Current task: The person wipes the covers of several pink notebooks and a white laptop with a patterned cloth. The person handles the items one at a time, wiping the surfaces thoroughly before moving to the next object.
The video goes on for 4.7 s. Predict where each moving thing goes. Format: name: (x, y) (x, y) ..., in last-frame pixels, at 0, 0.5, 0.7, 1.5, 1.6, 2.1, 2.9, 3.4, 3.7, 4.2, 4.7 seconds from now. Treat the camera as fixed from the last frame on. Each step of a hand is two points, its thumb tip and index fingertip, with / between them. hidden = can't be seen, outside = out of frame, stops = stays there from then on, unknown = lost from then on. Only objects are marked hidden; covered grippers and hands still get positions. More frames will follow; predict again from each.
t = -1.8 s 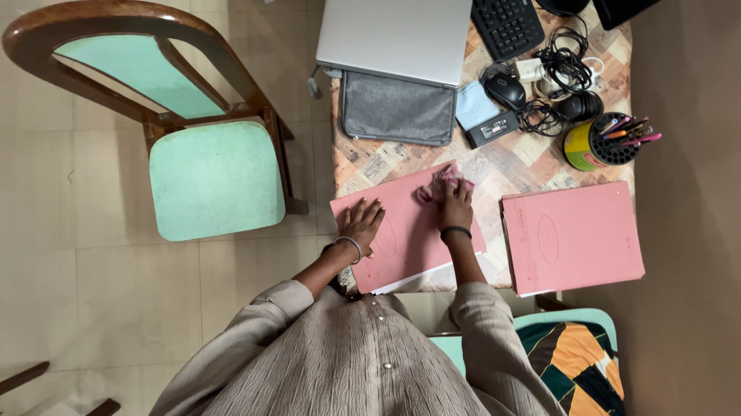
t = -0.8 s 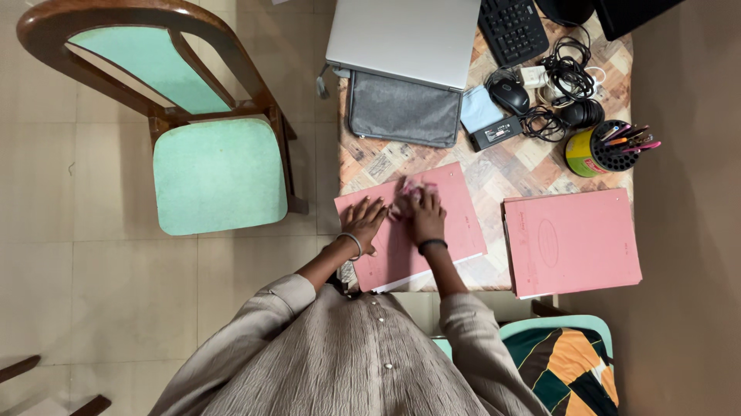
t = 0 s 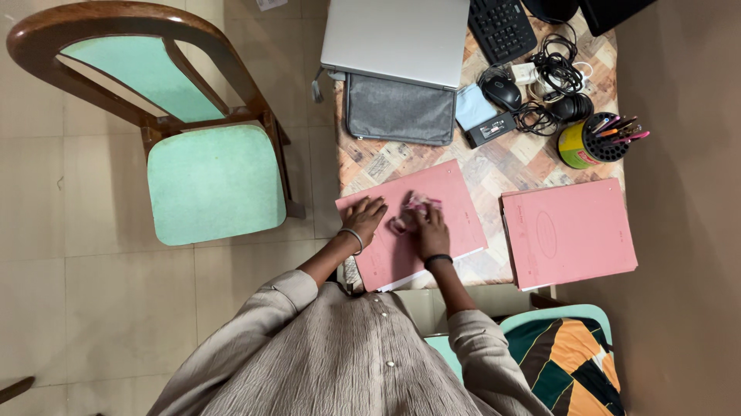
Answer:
pink notebook: (411, 225) (413, 222) (412, 222) (414, 218) (415, 220) (421, 226) (428, 224) (427, 220) (430, 217) (426, 212) (422, 214)
pink patterned cloth: (416, 211) (410, 195) (416, 199) (403, 194) (408, 189) (382, 215) (382, 212) (371, 218) (365, 237) (382, 244) (398, 253)
left hand: (370, 232)/(385, 206) (364, 219)/(383, 203) (365, 213)/(383, 202) (360, 194)/(375, 177) (357, 193)/(374, 177) (355, 192)/(363, 180) (354, 199)/(364, 190) (363, 202)/(379, 189) (366, 207)/(379, 203) (368, 217)/(387, 204) (380, 232)/(393, 215)
right hand: (417, 229)/(416, 209) (407, 216)/(411, 193) (412, 217)/(418, 196) (402, 211)/(400, 189) (402, 206)/(405, 185) (385, 233)/(384, 211) (371, 229)/(378, 206) (357, 240)/(363, 218) (356, 257)/(358, 236) (373, 268)/(377, 246) (387, 275)/(393, 252)

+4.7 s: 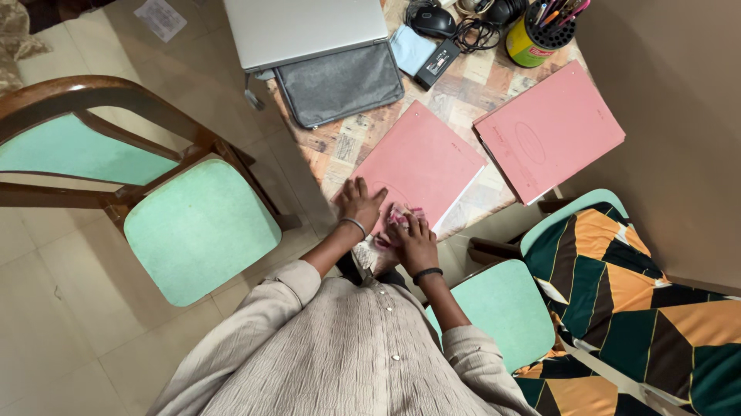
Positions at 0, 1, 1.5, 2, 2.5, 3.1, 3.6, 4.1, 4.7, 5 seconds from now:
pink notebook: (409, 177) (409, 184) (412, 184) (407, 182) (408, 181) (414, 189) stops
pink patterned cloth: (402, 222) (447, 184) (452, 177) (436, 175) (414, 162) (417, 177) (467, 211) (477, 216) stops
left hand: (378, 210)/(383, 190) (394, 222)/(399, 196) (395, 222)/(399, 195) (397, 221)/(396, 193) (397, 221)/(396, 191) (395, 218)/(393, 193) (439, 247)/(431, 205) (441, 248)/(438, 208) (439, 237)/(445, 212) (433, 240)/(436, 218)
right hand: (401, 247)/(397, 223) (442, 205)/(441, 184) (450, 198)/(452, 174) (440, 195)/(436, 174) (419, 180)/(412, 162) (422, 194)/(416, 178) (458, 228)/(470, 206) (467, 230)/(475, 210) stops

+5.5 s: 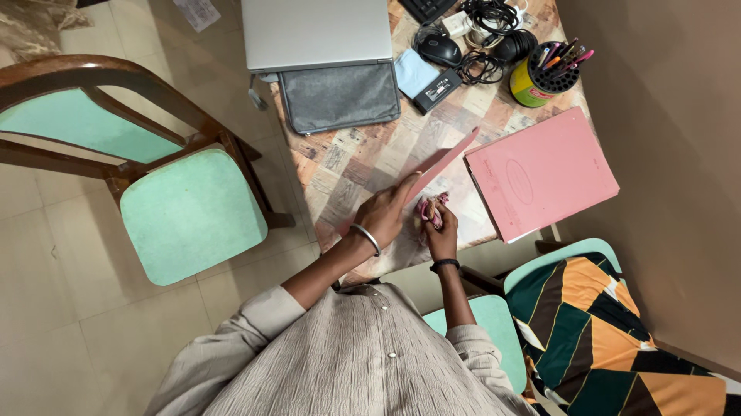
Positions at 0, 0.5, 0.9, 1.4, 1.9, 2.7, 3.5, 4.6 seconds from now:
pink notebook: (415, 187) (408, 181) (405, 194) (387, 199) (388, 194) (388, 202) (392, 206) (393, 207)
pink patterned cloth: (432, 210) (421, 206) (447, 200) (410, 201) (406, 191) (429, 155) (375, 163) (362, 182)
left hand: (396, 208)/(414, 172) (383, 201)/(396, 163) (397, 194)/(397, 158) (352, 200)/(343, 167) (354, 201)/(355, 173) (352, 206)/(357, 178) (347, 197)/(354, 180) (341, 193)/(346, 179)
right hand: (428, 224)/(437, 203) (418, 218)/(426, 198) (437, 214)/(451, 195) (409, 218)/(415, 197) (414, 206)/(410, 188) (418, 171)/(425, 151) (378, 181)/(375, 164) (365, 200)/(364, 182)

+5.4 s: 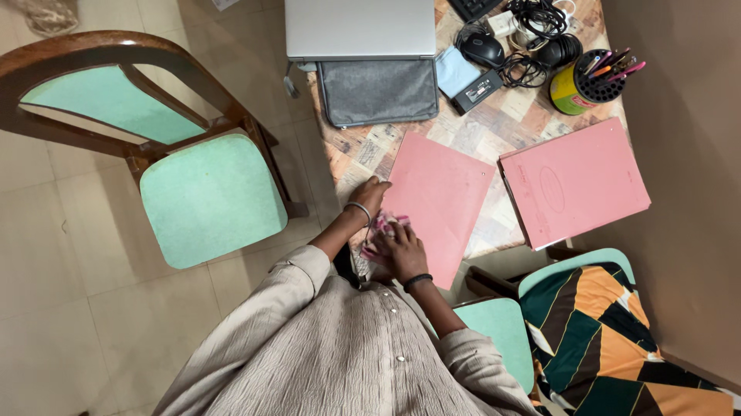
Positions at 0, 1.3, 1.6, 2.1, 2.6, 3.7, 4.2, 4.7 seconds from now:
pink patterned cloth: (386, 232) (423, 259) (435, 246) (453, 240) (446, 265) (455, 209) (445, 202) (427, 200)
left hand: (382, 193)/(389, 185) (380, 202)/(382, 188) (380, 203)/(382, 189) (380, 204)/(382, 189) (380, 203)/(383, 189) (377, 204)/(383, 188) (379, 206)/(384, 189) (386, 213)/(381, 184)
right hand: (376, 255)/(383, 234) (415, 281)/(420, 256) (426, 265)/(432, 244) (439, 257)/(448, 236) (433, 277)/(442, 255) (449, 226)/(454, 204) (444, 217)/(440, 199) (430, 216)/(427, 198)

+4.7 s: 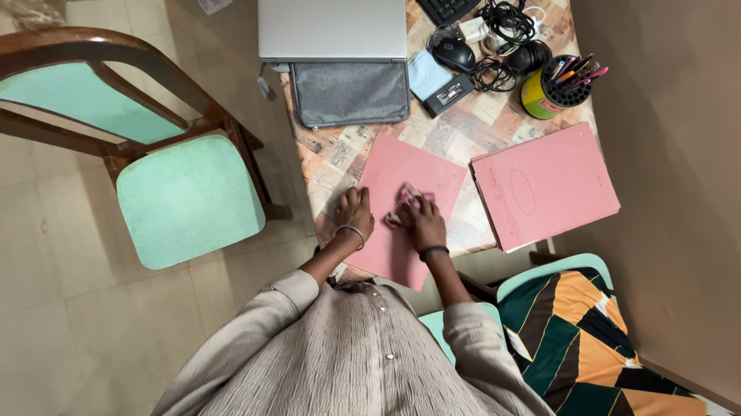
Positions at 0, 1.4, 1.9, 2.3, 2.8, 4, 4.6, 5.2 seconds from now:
pink notebook: (401, 211) (402, 217) (401, 206) (403, 199) (400, 199) (381, 178) (390, 201) (390, 202)
pink patterned cloth: (409, 205) (469, 228) stops
left hand: (370, 217)/(365, 188) (364, 215)/(355, 187) (354, 211)/(345, 187) (353, 214)/(349, 188) (353, 221)/(354, 195) (391, 215)/(389, 202) (360, 210)/(367, 200) (345, 217)/(342, 197)
right hand: (415, 220)/(411, 202) (399, 293)/(429, 258) (384, 280)/(416, 248) (387, 274)/(398, 247) (394, 272)/(395, 250) (365, 267)/(376, 234) (414, 246)/(411, 241) (415, 255)/(425, 243)

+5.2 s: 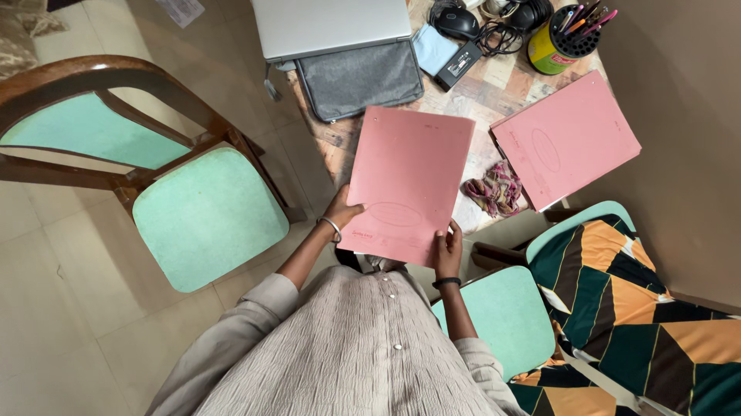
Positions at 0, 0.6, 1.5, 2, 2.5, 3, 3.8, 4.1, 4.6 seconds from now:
pink notebook: (406, 185) (412, 189) (414, 191) (485, 180) (574, 175) (586, 155) (595, 157) (598, 157) (581, 158)
pink patterned cloth: (494, 191) (494, 191) (494, 191) (494, 191) (494, 191) (494, 191) (494, 191) (494, 191) (518, 207)
left hand: (366, 206)/(359, 187) (370, 263)/(383, 207) (378, 237)/(368, 199) (417, 215)/(417, 200) (494, 176)/(494, 169) (506, 155)/(508, 139) (510, 155)/(511, 133) (507, 162)/(507, 138) (471, 205)/(478, 182)
right hand: (439, 232)/(447, 219) (445, 232)/(454, 218) (440, 238)/(451, 219) (491, 242)/(506, 227) (555, 230)/(575, 222) (557, 215)/(570, 209) (557, 217)/(584, 210) (523, 218)/(535, 199) (484, 228)/(500, 198)

